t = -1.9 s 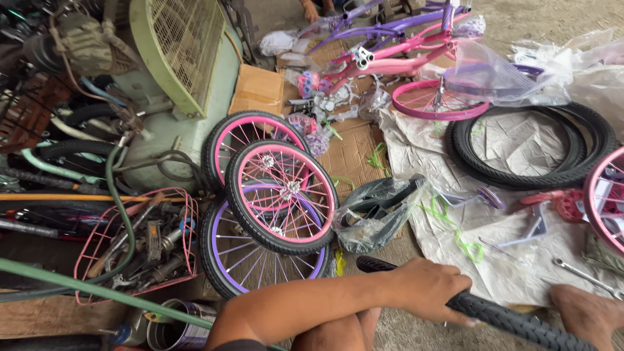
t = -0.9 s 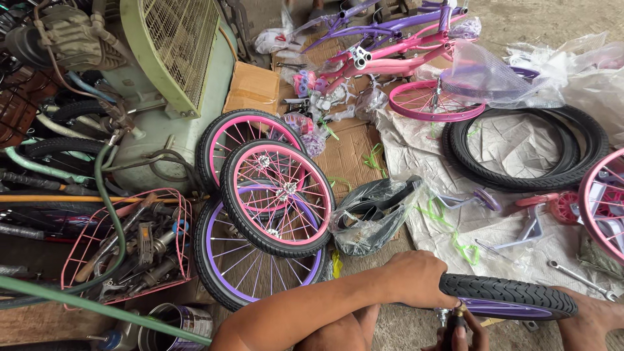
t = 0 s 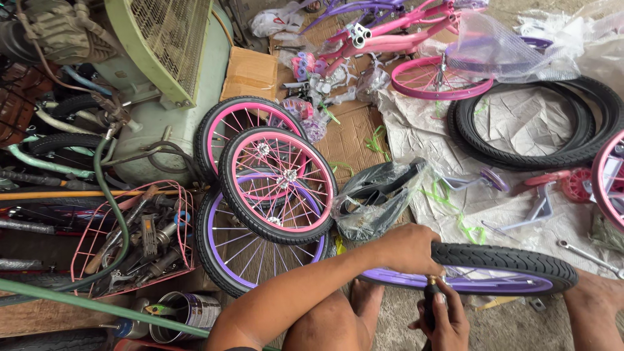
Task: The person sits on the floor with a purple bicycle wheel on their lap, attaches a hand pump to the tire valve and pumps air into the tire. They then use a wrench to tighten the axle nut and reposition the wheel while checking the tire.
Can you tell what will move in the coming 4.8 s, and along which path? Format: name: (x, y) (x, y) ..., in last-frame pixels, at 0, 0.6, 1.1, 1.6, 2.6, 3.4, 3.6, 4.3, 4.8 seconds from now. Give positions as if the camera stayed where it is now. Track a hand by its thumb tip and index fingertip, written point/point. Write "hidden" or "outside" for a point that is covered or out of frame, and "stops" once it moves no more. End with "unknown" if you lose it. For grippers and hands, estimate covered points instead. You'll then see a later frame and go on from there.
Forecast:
purple bicycle wheel with black tire: (463, 271) (466, 274) (476, 280) (479, 279) (478, 279) (480, 278) (479, 279) (483, 281) (483, 281)
air hose with brass nozzle: (431, 300) (425, 305) (434, 309) (434, 309) (436, 308) (434, 307) (433, 308) (436, 310) (438, 311)
left hand: (439, 274)/(436, 246) (431, 287)/(424, 262) (425, 287)/(425, 268) (424, 289)/(423, 269) (427, 290)/(425, 265) (427, 285)/(426, 266) (426, 286)/(425, 265) (429, 291)/(428, 267) (429, 291)/(430, 271)
right hand: (438, 298)/(435, 281) (429, 303)/(424, 286) (438, 309)/(431, 290) (440, 306)/(432, 286) (441, 306)/(437, 288) (439, 302)/(432, 283) (440, 304)/(433, 283) (445, 307)/(435, 291) (448, 310)/(436, 294)

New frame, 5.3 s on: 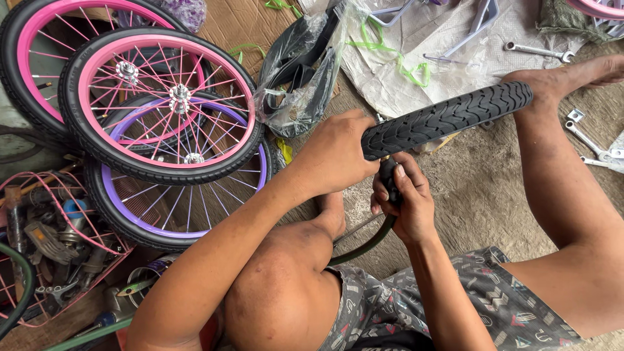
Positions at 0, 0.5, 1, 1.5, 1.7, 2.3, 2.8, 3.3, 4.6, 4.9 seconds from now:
purple bicycle wheel with black tire: (429, 125) (429, 125) (430, 126) (431, 126) (431, 126) (431, 123) (418, 129) (417, 122) (428, 134) (428, 128)
air hose with brass nozzle: (389, 178) (401, 210) (395, 208) (395, 208) (395, 208) (395, 208) (395, 208) (395, 208) (400, 211) (400, 213)
left hand: (378, 160)/(373, 136) (378, 162)/(374, 134) (378, 164)/(372, 136) (377, 164)/(370, 135) (377, 164)/(369, 134) (397, 164)/(367, 130) (404, 159)/(370, 133) (414, 148)/(372, 126) (403, 146)/(372, 135) (404, 151)/(375, 120)
right hand: (402, 168)/(388, 156) (411, 196)/(404, 188) (407, 197)/(413, 188) (405, 199)/(405, 191) (404, 199)/(404, 191) (422, 188)/(432, 171) (418, 114)/(450, 106) (432, 103)/(452, 94) (364, 225)/(359, 216) (365, 228)/(362, 218)

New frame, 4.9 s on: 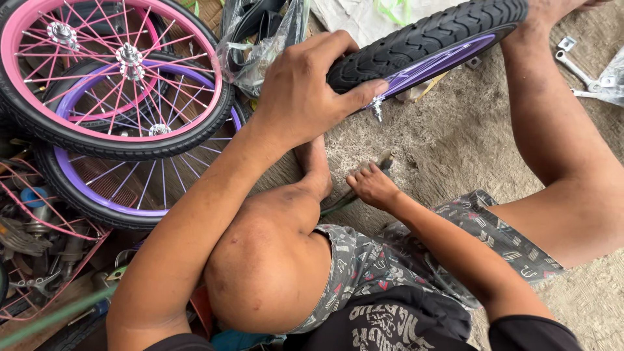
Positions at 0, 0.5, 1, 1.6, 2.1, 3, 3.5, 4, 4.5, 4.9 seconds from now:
purple bicycle wheel with black tire: (409, 63) (403, 56) (407, 56) (403, 54) (390, 62) (381, 63) (381, 63) (383, 65) stops
air hose with brass nozzle: (385, 165) (391, 199) (382, 202) stops
long metal wrench: hidden hidden (364, 187) (401, 177) (388, 140) (373, 136) (373, 136) (375, 137) (376, 138) (379, 142)
left hand: (385, 92)/(350, 60) (374, 73)/(342, 43) (381, 84)/(345, 54) (384, 83)/(349, 49) (362, 83)/(340, 67) (349, 76)/(334, 58) (350, 76)/(338, 59) (352, 79)/(342, 60) (355, 81)/(346, 62) (357, 84)/(348, 65)
right hand: (352, 185)/(348, 176) (381, 195)/(380, 188) (373, 186)/(372, 179) (395, 160)/(387, 172) (393, 140)/(383, 114) (377, 137)/(369, 107) (376, 134)/(368, 105) (379, 135)/(370, 108) (380, 137)/(371, 111) (383, 140)/(373, 113)

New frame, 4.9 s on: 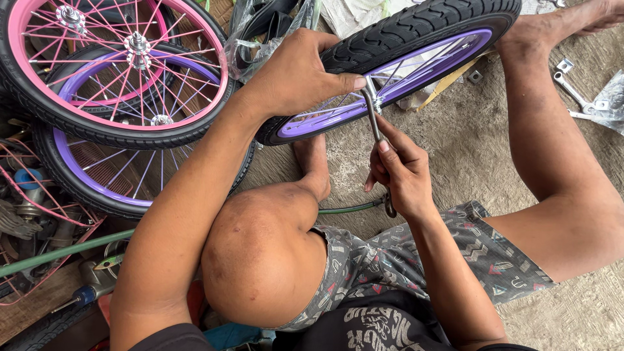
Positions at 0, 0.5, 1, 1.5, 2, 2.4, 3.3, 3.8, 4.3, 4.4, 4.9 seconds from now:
purple bicycle wheel with black tire: (388, 71) (390, 69) (391, 71) (391, 72) (391, 72) (391, 73) (391, 76) (392, 79) (393, 80) (393, 81) (396, 85)
long metal wrench: (378, 144) (381, 141) (383, 142) (383, 142) (384, 144) (384, 145) (386, 147) (388, 150) (389, 151) (390, 152) (393, 156)
left hand: (360, 85)/(352, 66) (361, 84)/(351, 65) (365, 88)/(355, 66) (366, 91)/(353, 65) (366, 92)/(354, 67) (367, 93)/(353, 66) (366, 99)/(346, 57) (368, 101)/(357, 76) (370, 102)/(360, 80) (371, 103)/(362, 83) (374, 109)/(366, 91)
right hand: (383, 142)/(374, 116) (384, 140)/(376, 114) (386, 141)/(378, 115) (386, 142)/(378, 115) (387, 142)/(379, 116) (388, 144)/(380, 118) (388, 147)/(381, 121) (389, 150)/(382, 124) (391, 151)/(383, 125) (391, 152)/(383, 125) (396, 156)/(386, 130)

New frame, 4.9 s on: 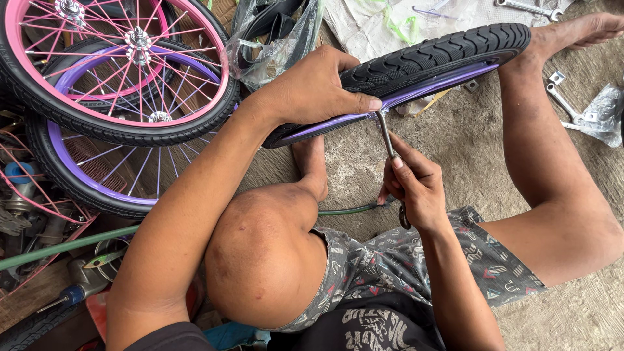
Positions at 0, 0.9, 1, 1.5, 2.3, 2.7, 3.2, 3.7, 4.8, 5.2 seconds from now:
purple bicycle wheel with black tire: (398, 88) (421, 104) (423, 104) (414, 89) (362, 71) (369, 73) (391, 87) (382, 78) (355, 94) (341, 99)
long metal wrench: (393, 159) (505, 151) (508, 152) (463, 133) (379, 75) (436, 66) (485, 52) (451, 77) (372, 80) (359, 87)
left hand: (376, 111)/(367, 92) (417, 126)/(389, 118) (423, 125)/(389, 122) (408, 98)/(373, 108) (348, 31)/(366, 66) (341, 32)/(351, 74) (386, 57)/(390, 98) (354, 47)/(374, 94) (315, 77)/(327, 63) (283, 77)/(348, 68)
right hand: (396, 159)/(387, 132) (524, 174)/(494, 135) (525, 169)/(496, 132) (477, 151)/(459, 114) (377, 87)/(371, 88) (439, 85)/(433, 71) (490, 55)/(502, 61) (462, 86)/(455, 86) (372, 82)/(373, 76) (359, 91)/(360, 86)

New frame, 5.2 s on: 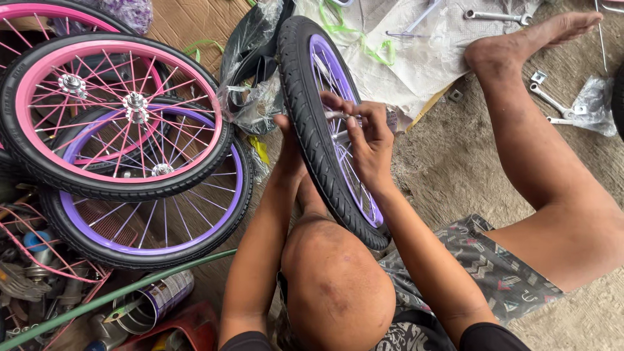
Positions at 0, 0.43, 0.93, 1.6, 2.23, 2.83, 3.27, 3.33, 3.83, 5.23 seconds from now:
purple bicycle wheel with black tire: (333, 132) (343, 133) (347, 140) (374, 128) (363, 135) (361, 133) (400, 147) (406, 147) (430, 164) (455, 187)
long metal wrench: (349, 116) (369, 124) (448, 110) (442, 109) (381, 127) hidden hidden hidden hidden (476, 232)
left hand: (276, 119)/(336, 101) (313, 105)/(345, 102) (348, 139)/(324, 134) (378, 150)/(379, 121) (354, 136)/(355, 112) (342, 118)/(379, 115) (432, 172)/(438, 129) (444, 181)/(449, 130) (472, 250)/(503, 180) (485, 261)/(477, 210)
right hand: (350, 119)/(351, 115) (364, 124)/(362, 116) (430, 119)/(402, 103) (441, 116)/(435, 108) (385, 133)/(378, 127) (378, 135)/(379, 126) (439, 125)/(441, 123) (451, 133)/(455, 134) (498, 197)/(481, 178) (523, 266)/(505, 232)

